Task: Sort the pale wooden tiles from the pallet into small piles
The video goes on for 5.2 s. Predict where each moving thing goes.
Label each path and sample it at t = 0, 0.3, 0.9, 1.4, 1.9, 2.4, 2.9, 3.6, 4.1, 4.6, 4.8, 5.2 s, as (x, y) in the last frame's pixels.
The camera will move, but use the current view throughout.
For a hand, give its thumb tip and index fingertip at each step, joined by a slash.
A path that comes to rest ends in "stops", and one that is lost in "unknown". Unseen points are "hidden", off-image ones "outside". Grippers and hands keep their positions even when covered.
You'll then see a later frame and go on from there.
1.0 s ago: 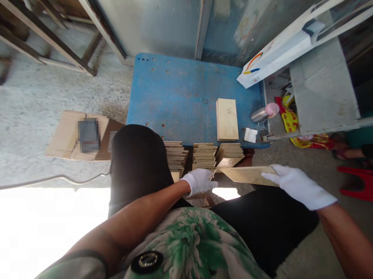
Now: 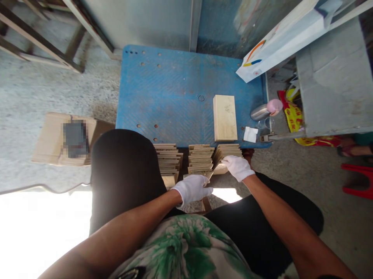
pale wooden tile: (226, 117) (226, 117) (226, 114) (242, 120) (258, 188) (234, 181) (231, 166) (232, 165) (226, 167) stops
right hand: (223, 160)/(223, 161) (223, 139)/(240, 131) (214, 138)/(238, 124) (245, 133)/(244, 134) (287, 190)/(252, 186) (249, 174)/(235, 173) (240, 159)/(222, 160) (242, 161)/(229, 158) (229, 140)/(234, 142) (211, 136)/(235, 126) (212, 136)/(236, 125) (219, 135)/(239, 125)

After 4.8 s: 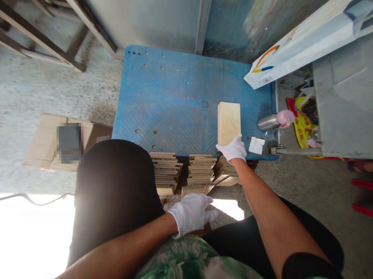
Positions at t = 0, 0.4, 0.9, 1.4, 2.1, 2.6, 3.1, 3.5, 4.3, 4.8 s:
pale wooden tile: (230, 123) (234, 125) (259, 170) (266, 222) (238, 187) (234, 178) (227, 184) stops
pale wooden tile: hidden hidden (229, 125) (229, 125) (229, 125) (229, 125) (229, 125) (229, 125) (232, 123) (237, 142)
left hand: (216, 214)/(211, 201) (217, 216)/(212, 202) (219, 221)/(214, 206) (218, 224)/(213, 208) (218, 222)/(214, 207) (216, 217)/(212, 204) (217, 219)/(213, 206) (218, 216)/(212, 204) (219, 218)/(214, 208) (219, 222)/(213, 208)
right hand: (216, 146)/(242, 135) (224, 146)/(245, 136) (278, 192)/(275, 189) (293, 229)/(257, 219) (249, 184)/(226, 182) (242, 176)/(229, 173) (229, 152)/(234, 154) (215, 146)/(241, 137) (221, 144)/(245, 135) (243, 163)/(246, 165)

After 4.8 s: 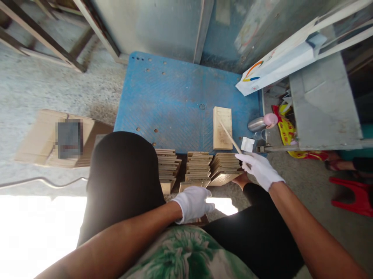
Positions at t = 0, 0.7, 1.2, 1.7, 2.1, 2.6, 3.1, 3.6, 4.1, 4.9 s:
pale wooden tile: (231, 138) (250, 204) (232, 194) (229, 178) (229, 174) (223, 180) stops
pale wooden tile: (222, 128) (222, 128) (222, 128) (222, 128) (222, 128) (222, 128) (222, 128) (224, 124) (233, 128) (258, 209)
right hand: (236, 155)/(239, 158) (271, 207)/(247, 200) (247, 190)/(234, 186) (235, 175)/(224, 169) (237, 174)/(222, 171) unknown

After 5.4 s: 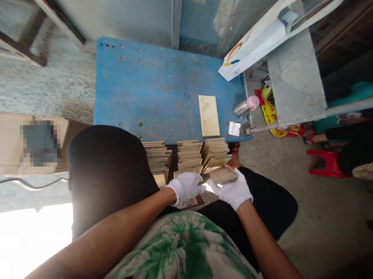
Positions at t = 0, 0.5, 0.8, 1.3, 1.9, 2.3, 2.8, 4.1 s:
pale wooden tile: (223, 175) (217, 165) (217, 160) (214, 164) stops
pale wooden tile: (209, 115) (209, 115) (209, 115) (209, 115) (209, 115) (208, 112) hidden (231, 183)
right hand: (236, 168)/(227, 169) (223, 159)/(214, 159) (223, 157)/(214, 158) (209, 137)/(213, 139) (197, 134)/(218, 122) (199, 133)/(219, 121) unknown

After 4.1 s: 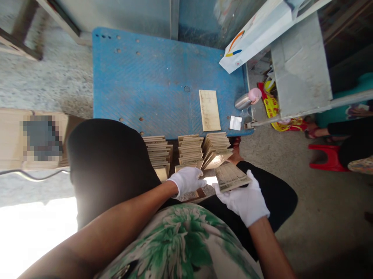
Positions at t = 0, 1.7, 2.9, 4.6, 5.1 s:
pale wooden tile: (231, 176) (216, 162) (216, 162) (216, 162) hidden
pale wooden tile: (210, 110) (210, 110) (208, 107) (209, 101) (193, 160)
right hand: (247, 171)/(233, 168) (212, 126)/(219, 125) (199, 129)/(217, 118) (224, 108)/(217, 114) (220, 148)/(202, 151)

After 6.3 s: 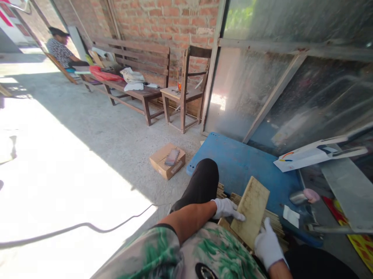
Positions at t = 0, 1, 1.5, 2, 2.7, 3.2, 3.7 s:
pale wooden tile: (251, 210) (256, 208) (260, 201) (260, 204) (248, 201) (244, 203) (245, 198)
left hand: (249, 225)/(244, 219) (254, 218)/(251, 219) (257, 212)/(253, 215) (257, 204)/(254, 206) (253, 196)/(250, 198) (247, 197)/(246, 198) (249, 199)/(247, 201)

